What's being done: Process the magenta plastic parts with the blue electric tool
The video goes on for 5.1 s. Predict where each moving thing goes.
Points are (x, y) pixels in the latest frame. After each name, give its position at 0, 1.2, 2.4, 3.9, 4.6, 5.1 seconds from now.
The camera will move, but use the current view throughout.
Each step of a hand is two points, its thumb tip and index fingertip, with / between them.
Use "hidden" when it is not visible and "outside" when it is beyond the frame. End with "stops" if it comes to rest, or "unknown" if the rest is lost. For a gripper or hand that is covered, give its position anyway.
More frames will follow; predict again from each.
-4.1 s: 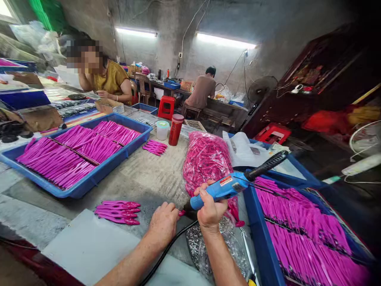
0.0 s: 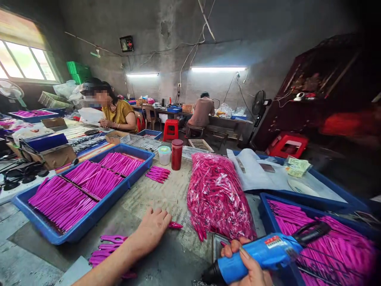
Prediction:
magenta plastic part: (171, 226) (150, 218) (150, 218) (150, 218) (150, 218) (154, 217)
left hand: (163, 220)/(167, 225) (169, 238)/(170, 244) (178, 252)/(185, 248) (167, 275)/(179, 264) (177, 275)/(190, 263) (150, 219)/(154, 213)

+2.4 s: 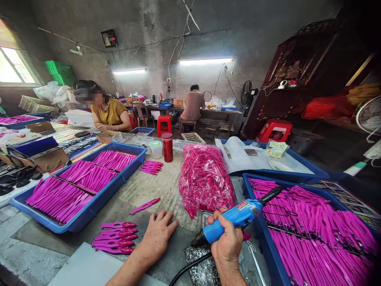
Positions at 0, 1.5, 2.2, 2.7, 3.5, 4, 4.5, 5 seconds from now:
magenta plastic part: (145, 206) (145, 206) (145, 206) (149, 204) (165, 218) (165, 223) stops
left hand: (171, 230)/(178, 226) (163, 249)/(173, 240) (171, 247)/(182, 237) (145, 206)/(149, 202) (161, 221)/(161, 225) (161, 226)/(161, 232) stops

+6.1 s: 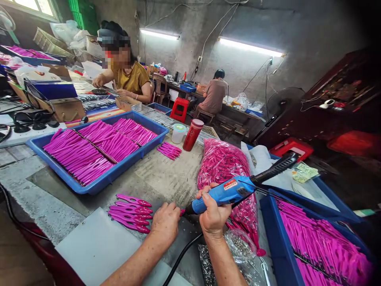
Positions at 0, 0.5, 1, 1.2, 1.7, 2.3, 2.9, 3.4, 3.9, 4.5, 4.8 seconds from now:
blue electric screwdriver: (222, 195) (220, 193) (209, 185) (215, 195) (263, 230) (263, 233) (237, 215) (229, 210) (210, 196) (252, 223) (266, 236)
magenta plastic part: (181, 212) (181, 212) (181, 212) (181, 212) (185, 228) (185, 230) (185, 230) (185, 231) (184, 229) (185, 230) (184, 224)
left hand: (174, 215)/(177, 219) (175, 215)/(177, 218) (174, 215)/(177, 219) (175, 214)/(177, 218) (177, 231)/(178, 235) (178, 232)/(178, 237) (177, 233)/(179, 237) (177, 233)/(179, 237) (178, 231)/(180, 236) (177, 232)/(179, 234) (178, 226)/(180, 229)
right hand: (205, 191)/(212, 187) (203, 192)/(210, 187) (190, 189)/(197, 185) (198, 194)/(205, 189) (238, 221)/(243, 215) (241, 225)/(244, 219) (217, 211)/(223, 205) (209, 207)/(217, 202) (191, 201)/(196, 197) (232, 216)/(237, 211) (247, 226)/(249, 222)

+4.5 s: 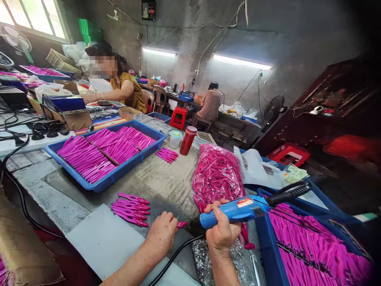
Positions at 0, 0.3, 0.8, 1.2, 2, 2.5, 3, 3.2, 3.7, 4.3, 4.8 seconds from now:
blue electric screwdriver: (233, 211) (246, 223) (246, 225) (245, 225) (245, 222) (245, 222) (244, 223) (244, 222) (245, 222) (244, 223) (227, 205)
magenta plastic part: (180, 226) (178, 219) (178, 220) (178, 221) (176, 217) (177, 218) (178, 218) (178, 219) (177, 217) (177, 218) (179, 220)
left hand: (173, 227)/(175, 230) (173, 221)/(176, 225) stops
right hand: (217, 206)/(222, 203) (230, 215)/(234, 213) (234, 217)/(236, 215) (234, 217)/(235, 216) (233, 216)/(235, 214) (234, 215)/(235, 214) (234, 216)/(235, 214) (234, 215)/(235, 214) (235, 216)/(235, 214) (234, 216)/(235, 214) (213, 200)/(218, 198)

